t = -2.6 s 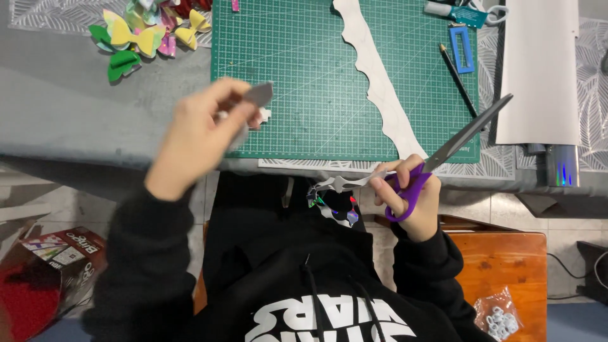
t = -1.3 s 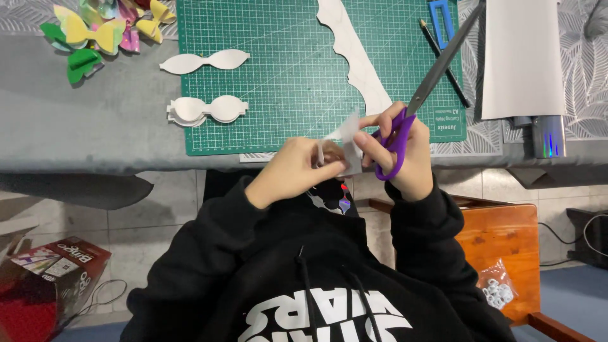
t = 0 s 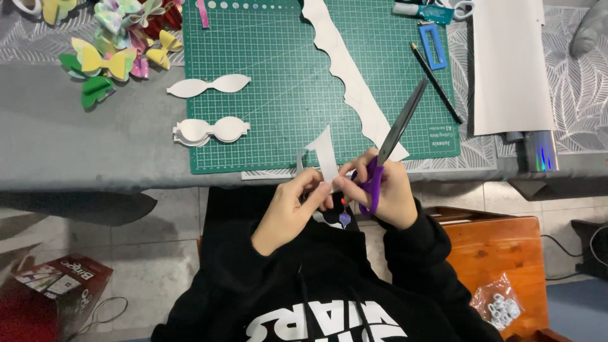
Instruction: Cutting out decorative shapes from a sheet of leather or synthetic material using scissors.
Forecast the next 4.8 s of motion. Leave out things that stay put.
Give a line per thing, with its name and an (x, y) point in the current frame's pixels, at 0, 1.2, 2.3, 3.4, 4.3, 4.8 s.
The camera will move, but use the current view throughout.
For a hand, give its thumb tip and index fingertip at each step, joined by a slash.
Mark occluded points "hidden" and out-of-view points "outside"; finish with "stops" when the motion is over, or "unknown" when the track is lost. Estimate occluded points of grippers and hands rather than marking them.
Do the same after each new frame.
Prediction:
purple-handled scissors: (382, 159) (342, 223) stops
white-backed holographic strip: (325, 160) (318, 172) (319, 171) (321, 177) (320, 177) (323, 183)
right hand: (338, 182)/(364, 180) (336, 254)/(342, 243) (335, 256)/(347, 248) (335, 258)/(345, 248) (334, 258)/(349, 251) (333, 257)/(345, 248)

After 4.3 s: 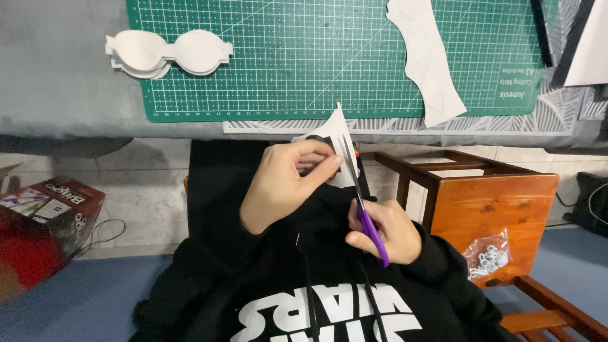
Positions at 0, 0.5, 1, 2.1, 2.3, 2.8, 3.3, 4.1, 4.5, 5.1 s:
purple-handled scissors: (360, 199) (359, 200) (361, 198) (359, 197) (359, 197) (358, 196) (359, 194) (359, 191) (365, 185) (363, 181)
white-backed holographic strip: (340, 143) (343, 150) (343, 151) (347, 156) (348, 156) (347, 157) (352, 163) (351, 163) (357, 169) (354, 167)
left hand: (338, 163)/(336, 161) (340, 164)/(339, 161) (341, 164)/(339, 160) (343, 158)/(341, 157) (343, 158)/(341, 157) (341, 155)/(345, 145) (348, 155)/(350, 150) (347, 152)/(349, 147) (353, 157)/(357, 157) (353, 157)/(356, 156)
right hand: (345, 240)/(361, 228) (344, 239)/(357, 224) (344, 238)/(362, 228) (338, 235)/(358, 224) (337, 234)/(358, 225) (335, 235)/(353, 223) (336, 233)/(348, 215) (332, 229)/(351, 218) (338, 222)/(347, 200) (334, 213)/(349, 211)

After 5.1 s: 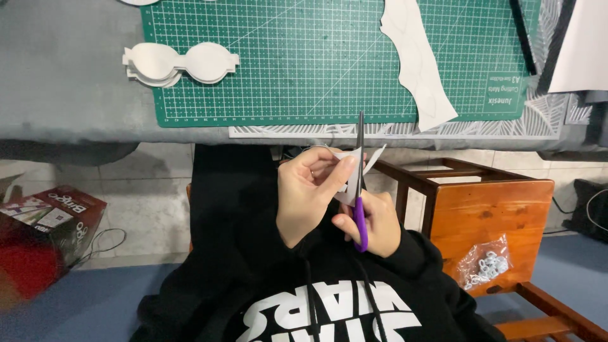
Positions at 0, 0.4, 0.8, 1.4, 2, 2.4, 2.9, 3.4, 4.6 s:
purple-handled scissors: (359, 186) (373, 202) (369, 205) (368, 204) (367, 204) (390, 196) (407, 148) (420, 155) (351, 194)
white-backed holographic strip: (351, 171) (345, 157) (343, 163) (346, 164) (346, 166) (346, 174) (349, 190) (331, 156) (336, 144)
left hand: (349, 162)/(351, 161) (338, 157)/(342, 156) (343, 168)/(344, 167) (347, 171)/(347, 169) (347, 172)/(346, 169) (344, 175)/(341, 172) (353, 185)/(339, 181) (329, 177)/(328, 169) (337, 166)/(339, 161)
right hand: (332, 216)/(347, 215) (373, 249)/(374, 228) (367, 254)/(373, 230) (362, 251)/(370, 227) (356, 246)/(374, 232) (378, 244)/(390, 228) (357, 192)/(382, 181) (355, 179)/(386, 176) (336, 238)/(345, 215)

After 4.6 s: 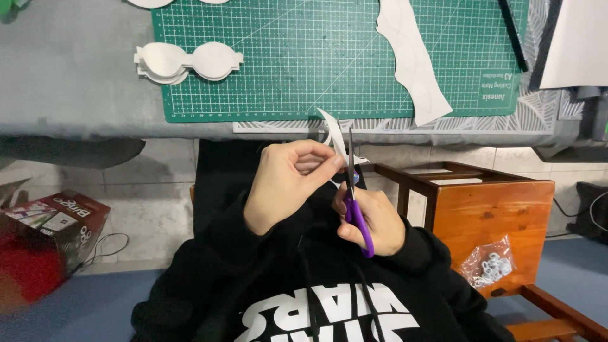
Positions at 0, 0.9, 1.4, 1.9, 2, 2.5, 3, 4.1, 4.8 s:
purple-handled scissors: (351, 190) (352, 191) (352, 191) (399, 168) (398, 159) (383, 173) (350, 206) (351, 190) (352, 191)
white-backed holographic strip: (336, 141) (337, 142) (336, 143) (341, 145) (343, 148) (336, 160) (335, 162) (348, 171) (347, 171)
left hand: (338, 162)/(339, 157) (339, 162)/(339, 159) (338, 163)/(338, 160) (341, 166)/(344, 162) (342, 168)/(347, 164) (325, 149)/(329, 141) (329, 147)/(331, 141) (340, 156)/(340, 154) (339, 156)/(341, 155)
right hand: (337, 232)/(346, 211) (337, 229)/(349, 215) (334, 230)/(351, 219) (354, 190)/(360, 186) (352, 179)/(356, 172) (342, 193)/(343, 190) (334, 243)/(349, 226) (332, 226)/(343, 212) (331, 226)/(345, 215)

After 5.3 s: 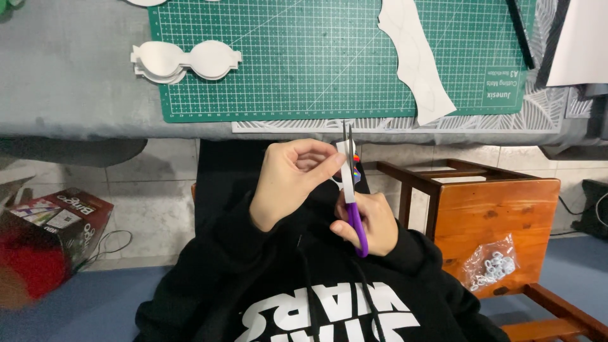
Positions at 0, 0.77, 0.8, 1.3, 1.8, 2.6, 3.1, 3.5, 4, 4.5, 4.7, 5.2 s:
purple-handled scissors: (351, 192) (351, 192) (351, 192) (351, 189) (416, 175) (406, 172) (408, 165) (401, 164) (425, 188) (435, 153) (407, 165) (404, 160)
white-backed holographic strip: (347, 173) (346, 181) (346, 181) (344, 181) (343, 165) (353, 169) (354, 166) (349, 162) (357, 194) (349, 164) (345, 159) (347, 134)
left hand: (340, 159)/(339, 157) (340, 159)/(340, 157) (340, 158)/(340, 157) (339, 158)/(339, 157) (336, 161)/(334, 151) (339, 196)/(350, 200) (352, 166)/(347, 148) (326, 133)/(333, 144) (350, 183)/(349, 201) (351, 179)/(351, 178) (345, 171)/(346, 167) (344, 169)/(344, 164)
right hand: (329, 227)/(348, 218) (331, 228)/(346, 216) (331, 228)/(347, 217) (327, 220)/(344, 218) (366, 194)/(377, 195) (360, 202)/(359, 197) (358, 189)/(360, 188) (354, 188)/(356, 189) (364, 165)/(371, 158) (375, 160)/(381, 152) (364, 190)/(360, 185) (354, 180)/(357, 176)

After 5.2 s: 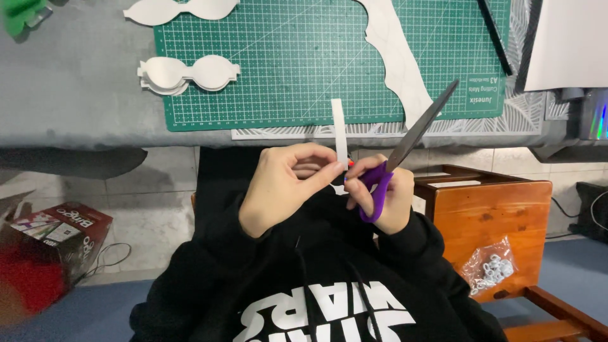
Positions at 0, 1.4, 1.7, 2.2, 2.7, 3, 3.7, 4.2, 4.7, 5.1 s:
purple-handled scissors: (395, 159) (354, 193) (354, 193) (355, 195) (355, 195) (355, 195) (357, 193) (415, 166) (409, 172) (359, 176)
white-backed holographic strip: (340, 135) (349, 129) (349, 130) (350, 131) (350, 132) (348, 132) (346, 129) (352, 137) (353, 150) (354, 147)
left hand: (338, 168)/(338, 163) (345, 166)/(343, 162) (346, 167)/(344, 163) (345, 167)/(344, 165) (345, 167)/(344, 164) (344, 167)/(343, 164) (344, 166)/(344, 161) (350, 171)/(349, 161) (345, 153)/(345, 141) (349, 150)/(351, 144)
right hand: (348, 179)/(352, 176) (329, 233)/(341, 212) (329, 233)/(343, 214) (329, 235)/(344, 216) (328, 235)/(342, 215) (328, 234)/(346, 217) (339, 245)/(342, 215) (356, 177)/(363, 170) (352, 183)/(357, 178) (335, 224)/(334, 187)

